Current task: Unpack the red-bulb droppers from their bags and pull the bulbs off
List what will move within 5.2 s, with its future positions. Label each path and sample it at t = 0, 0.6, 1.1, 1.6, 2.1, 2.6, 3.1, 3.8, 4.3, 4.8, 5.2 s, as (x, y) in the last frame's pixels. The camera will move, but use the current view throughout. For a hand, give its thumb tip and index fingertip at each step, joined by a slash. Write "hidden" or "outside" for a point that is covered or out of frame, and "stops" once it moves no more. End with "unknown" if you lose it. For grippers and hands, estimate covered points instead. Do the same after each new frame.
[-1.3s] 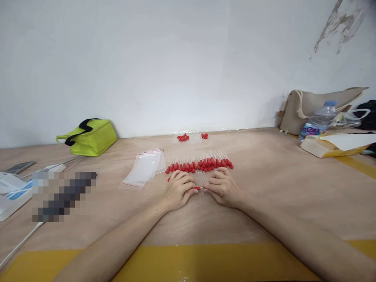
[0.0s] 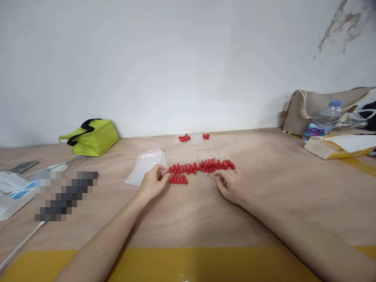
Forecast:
clear glass dropper tube: (209, 175) (205, 183) hidden hidden hidden hidden hidden hidden hidden hidden hidden
red rubber dropper bulb: hidden hidden (175, 167) (173, 165) (195, 183) (195, 189) (187, 185) (174, 177) (173, 178) hidden hidden
clear glass dropper tube: hidden hidden (178, 160) (180, 159) (207, 184) (205, 188) (208, 188) (208, 176) (208, 184) hidden hidden
left hand: (170, 174)/(167, 171) (174, 175)/(170, 176) (175, 168)/(171, 169) (174, 164)/(172, 168) (189, 185)/(191, 182) (196, 192)/(195, 190) (185, 186)/(186, 188) (178, 178)/(176, 175) (178, 177)/(176, 175) (193, 167)/(188, 164) (194, 161)/(189, 166)
right hand: (219, 179)/(214, 177) (208, 188)/(210, 184) (213, 178)/(211, 176) (218, 174)/(215, 174) (208, 186)/(204, 178) (207, 190)/(204, 189) (215, 187)/(213, 189) (220, 179)/(214, 178) (209, 193)/(210, 183) (209, 191)/(210, 178) (215, 180)/(214, 175)

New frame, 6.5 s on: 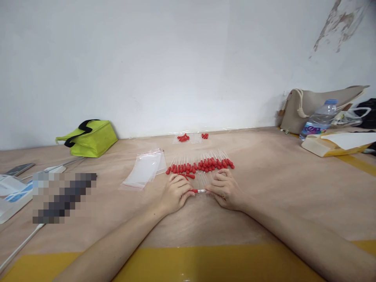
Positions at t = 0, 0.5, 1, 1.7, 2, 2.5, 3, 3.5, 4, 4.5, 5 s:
red rubber dropper bulb: (194, 191) (172, 169) (167, 174) (168, 177) hidden hidden hidden hidden hidden hidden hidden
clear glass dropper tube: (203, 190) (217, 172) (211, 179) (210, 184) hidden hidden hidden hidden hidden hidden hidden
red rubber dropper bulb: hidden hidden hidden hidden hidden (186, 165) (191, 181) (195, 187) (196, 191) (172, 171) (167, 173)
clear glass dropper tube: hidden hidden hidden hidden hidden (187, 158) (203, 178) (206, 187) (205, 191) (213, 176) (209, 175)
left hand: (195, 193)/(192, 194) (172, 173)/(175, 166) (173, 174)/(170, 173) (168, 171)/(168, 174) (176, 171)/(175, 171) (190, 165)/(184, 167) (187, 182)/(188, 182) (195, 191)/(197, 183) (195, 192)/(193, 194) (171, 174)/(174, 173) (171, 174)/(169, 172)
right hand: (208, 191)/(207, 192) (221, 173)/(217, 170) (216, 181)/(214, 176) (214, 178)/(215, 176) (214, 177)/(215, 176) (217, 174)/(217, 175) (213, 181)/(213, 162) (207, 188)/(203, 185) (208, 191)/(206, 192) (217, 178)/(214, 176) (216, 177)/(211, 176)

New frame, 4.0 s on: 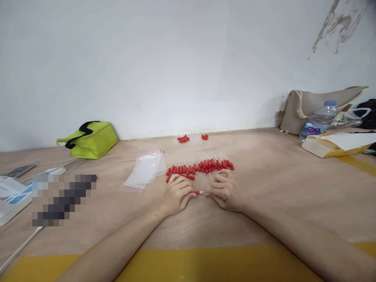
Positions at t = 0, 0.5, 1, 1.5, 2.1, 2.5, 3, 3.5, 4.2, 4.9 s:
red rubber dropper bulb: (196, 192) (172, 172) (166, 174) (168, 177) (168, 178) (168, 178) hidden hidden hidden hidden
clear glass dropper tube: (204, 192) (213, 177) (209, 176) (209, 186) hidden hidden hidden hidden hidden hidden
red rubber dropper bulb: hidden hidden hidden hidden (169, 170) (164, 166) (193, 184) (196, 188) (175, 171) (164, 178)
clear glass dropper tube: hidden hidden hidden hidden (173, 163) (174, 158) (205, 185) (204, 188) (214, 172) (212, 181)
left hand: (195, 193)/(193, 195) (171, 175)/(174, 174) (171, 175)/(169, 173) (168, 173)/(169, 175) (167, 170)/(165, 173) (163, 165)/(162, 168) (190, 186)/(190, 186) (195, 191)/(196, 189) (172, 175)/(176, 172) (163, 171)/(162, 178)
right hand: (208, 192)/(206, 193) (217, 179)/(214, 177) (216, 178)/(211, 177) (208, 192)/(208, 184) (211, 183)/(209, 178) (216, 173)/(214, 172) (207, 190)/(204, 175) (207, 189)/(203, 188) (220, 174)/(214, 171) (217, 182)/(215, 180)

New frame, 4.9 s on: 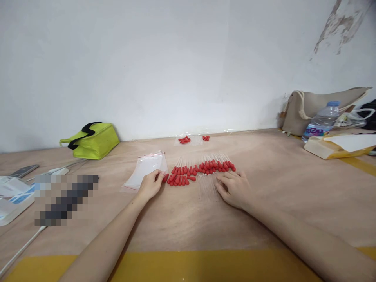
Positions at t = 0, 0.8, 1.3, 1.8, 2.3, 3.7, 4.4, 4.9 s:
red rubber dropper bulb: hidden hidden hidden (173, 171) (177, 167) (196, 196) (186, 191) (182, 189)
clear glass dropper tube: hidden hidden hidden (178, 163) (185, 159) (205, 196) (222, 170) (216, 183)
left hand: (164, 172)/(164, 179) (163, 173)/(165, 171) (168, 174)/(167, 174) (175, 168)/(171, 173) (176, 169)/(176, 170) (195, 196)/(192, 198) (182, 193)/(185, 191) (182, 192)/(185, 188)
right hand: (218, 183)/(217, 182) (222, 179)/(223, 179) (219, 180)/(218, 179) (221, 176)/(221, 176) (223, 173)/(223, 174) (209, 196)/(208, 196) (227, 170)/(224, 170) (219, 183)/(217, 180)

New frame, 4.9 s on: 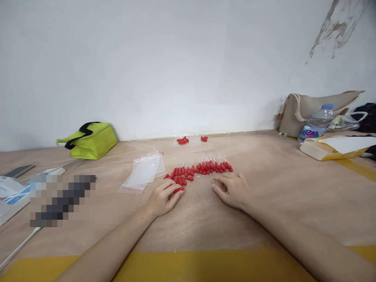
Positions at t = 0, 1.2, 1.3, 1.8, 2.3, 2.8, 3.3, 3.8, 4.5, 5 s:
red rubber dropper bulb: (179, 190) (186, 187) (199, 194) (224, 177) (232, 179) (235, 179) stops
red rubber dropper bulb: hidden hidden hidden hidden hidden hidden (217, 164) (211, 161) (193, 190) (195, 197)
clear glass dropper tube: hidden hidden hidden hidden hidden hidden (217, 156) (215, 155) (204, 189) (204, 198)
left hand: (180, 192)/(183, 188) (185, 191)/(190, 183) (196, 196)/(197, 192) (225, 207)/(222, 184) (226, 198)/(220, 176) (225, 168)/(217, 165) (219, 165)/(219, 163) (211, 161)/(212, 159) (195, 194)/(199, 185) (194, 198)/(195, 200)
right hand: (216, 184)/(214, 180) (219, 179)/(220, 179) (218, 176)/(219, 177) (223, 174)/(220, 175) (230, 172)/(229, 174) (232, 166)/(232, 170) (231, 166)/(230, 169) (232, 163)/(230, 165) (206, 190)/(201, 186) (207, 196)/(207, 197)

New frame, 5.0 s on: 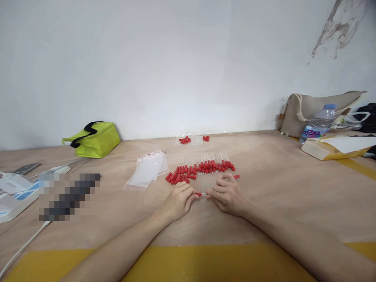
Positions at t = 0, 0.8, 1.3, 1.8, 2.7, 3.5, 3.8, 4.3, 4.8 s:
red rubber dropper bulb: (198, 194) (164, 166) (166, 175) (166, 177) hidden (166, 175) (166, 175) (166, 175) hidden
clear glass dropper tube: (207, 195) (217, 172) (213, 181) (212, 188) hidden hidden hidden hidden hidden
red rubber dropper bulb: hidden hidden hidden hidden (179, 162) (199, 191) (200, 193) (189, 189) (165, 166)
clear glass dropper tube: hidden hidden hidden hidden (188, 156) (208, 191) (209, 193) (224, 176) (219, 173)
left hand: (197, 195)/(197, 197) (164, 169)/(167, 165) (169, 173)/(167, 174) (168, 171)/(166, 172) (178, 163)/(178, 165) (199, 191)/(198, 191) (198, 193)/(196, 196) (190, 191)/(191, 191) (166, 168)/(164, 164)
right hand: (209, 194)/(209, 195) (221, 173)/(217, 171) (215, 182)/(214, 182) (209, 192)/(211, 182) (223, 171)/(223, 162) (209, 191)/(208, 192) (212, 192)/(211, 194) (223, 178)/(220, 179) (224, 175)/(219, 174)

